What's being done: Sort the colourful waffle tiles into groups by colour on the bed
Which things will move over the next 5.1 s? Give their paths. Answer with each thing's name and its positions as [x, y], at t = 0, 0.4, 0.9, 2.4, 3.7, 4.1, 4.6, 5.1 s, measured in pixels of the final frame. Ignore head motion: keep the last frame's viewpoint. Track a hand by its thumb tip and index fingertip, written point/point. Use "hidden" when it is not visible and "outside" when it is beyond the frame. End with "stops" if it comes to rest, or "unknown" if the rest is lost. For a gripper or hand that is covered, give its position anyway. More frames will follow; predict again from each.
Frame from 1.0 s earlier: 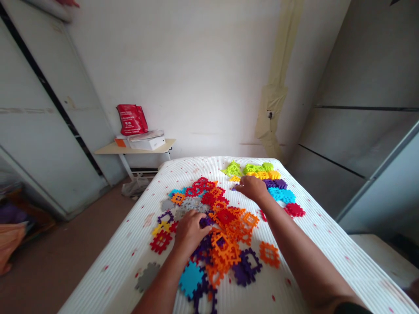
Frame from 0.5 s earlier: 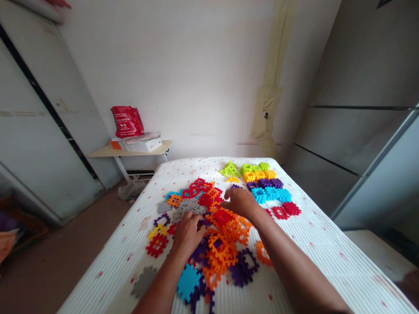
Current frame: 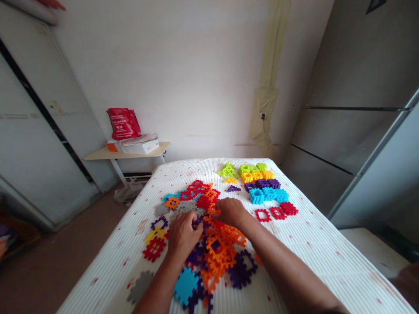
purple triangular waffle tile: [197, 223] [190, 222] [189, 222] hidden [237, 188] stops
left hand: [197, 223]/[196, 223] [195, 219]/[192, 223] [195, 218]/[192, 222] [190, 213]/[186, 206] [189, 211]/[188, 207] [189, 211]/[187, 208] [190, 212]/[188, 208] [192, 216]/[193, 212]
right hand: [215, 215]/[218, 210] [228, 189]/[226, 190] [232, 190]/[230, 190] [201, 222]/[198, 219] [241, 187]/[237, 185] [241, 189]/[236, 184] [238, 190]/[234, 188] [239, 193]/[235, 188]

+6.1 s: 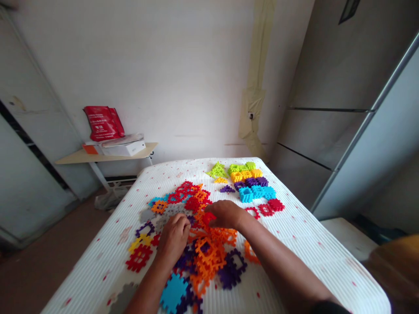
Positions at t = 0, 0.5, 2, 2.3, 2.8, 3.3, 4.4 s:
purple square waffle tile: hidden [182, 215] [186, 217] [183, 219] [186, 217] [215, 185] [249, 180]
left hand: [188, 224]/[190, 229] [176, 216]/[175, 216] [182, 220]/[179, 214] [178, 217]/[175, 218] [184, 218]/[179, 219] [182, 217]/[180, 215] [183, 218]/[181, 216]
right hand: [210, 225]/[207, 215] [194, 226]/[189, 208] [197, 212]/[195, 217] [192, 217]/[193, 213] [183, 230]/[192, 213] [215, 193]/[219, 185] [250, 182]/[253, 180]

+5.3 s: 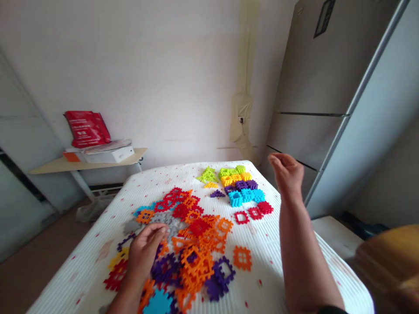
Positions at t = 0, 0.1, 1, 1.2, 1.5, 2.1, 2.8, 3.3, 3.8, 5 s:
purple triangular waffle tile: hidden hidden hidden hidden hidden [150, 216] [183, 206] [190, 203] [204, 193] [216, 193]
left hand: [164, 228]/[163, 227] [155, 227]/[154, 226] [132, 223]/[139, 210] [146, 215]/[142, 211] [140, 220]/[144, 216] [143, 217]/[142, 219] [184, 197]/[182, 200] [190, 203]/[187, 206] [199, 203]/[198, 197] [214, 193]/[212, 192]
right hand: [272, 158]/[269, 158] [276, 155]/[273, 154] [247, 167]/[247, 167] [248, 168]/[248, 167] [254, 164]/[253, 164] [236, 170]/[234, 172] [193, 214]/[184, 204] [198, 204]/[193, 187] [214, 194]/[210, 193] [247, 173]/[246, 173]

